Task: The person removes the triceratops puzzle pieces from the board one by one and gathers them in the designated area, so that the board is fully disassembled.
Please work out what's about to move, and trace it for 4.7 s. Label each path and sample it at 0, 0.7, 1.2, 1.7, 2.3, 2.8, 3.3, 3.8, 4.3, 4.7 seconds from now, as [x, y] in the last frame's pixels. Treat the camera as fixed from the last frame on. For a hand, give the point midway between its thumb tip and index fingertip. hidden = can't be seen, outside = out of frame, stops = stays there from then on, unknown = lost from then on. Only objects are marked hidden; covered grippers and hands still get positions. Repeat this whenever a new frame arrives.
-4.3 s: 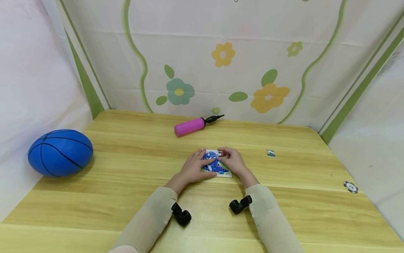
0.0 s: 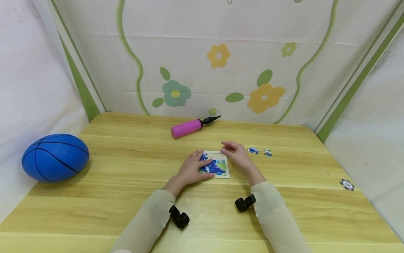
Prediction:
blue and white corner puzzle piece: [205, 157] [205, 157] [205, 157] [205, 157] [204, 156] [204, 156] [203, 156] [204, 156] [205, 153] [216, 147]
right hand: [222, 147] [215, 155] [214, 156] [210, 156] [208, 159] [207, 159] [206, 157] [206, 155] [208, 153] [219, 147]

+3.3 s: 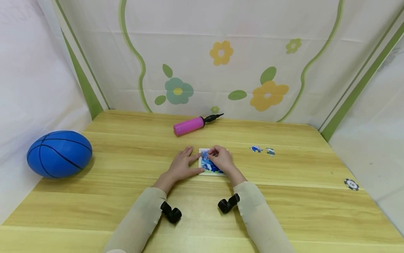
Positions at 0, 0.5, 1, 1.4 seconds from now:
blue and white corner puzzle piece: [205, 155] [205, 155] [207, 151] [218, 145]
right hand: [208, 155] [208, 154] [210, 151] [221, 145]

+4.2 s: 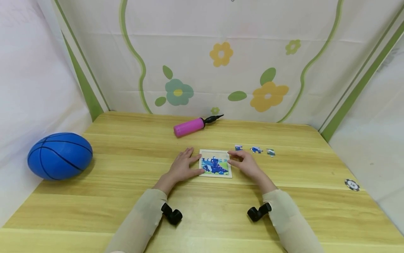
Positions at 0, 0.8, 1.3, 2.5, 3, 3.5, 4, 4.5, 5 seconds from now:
green and light blue puzzle piece: [223, 164] [223, 164] [223, 164] [223, 163] [229, 156] [256, 154] [277, 158] [274, 163] [274, 163]
right hand: [228, 158] [225, 164] [225, 164] [225, 162] [233, 158] [261, 155] [282, 160] [279, 163] [279, 163]

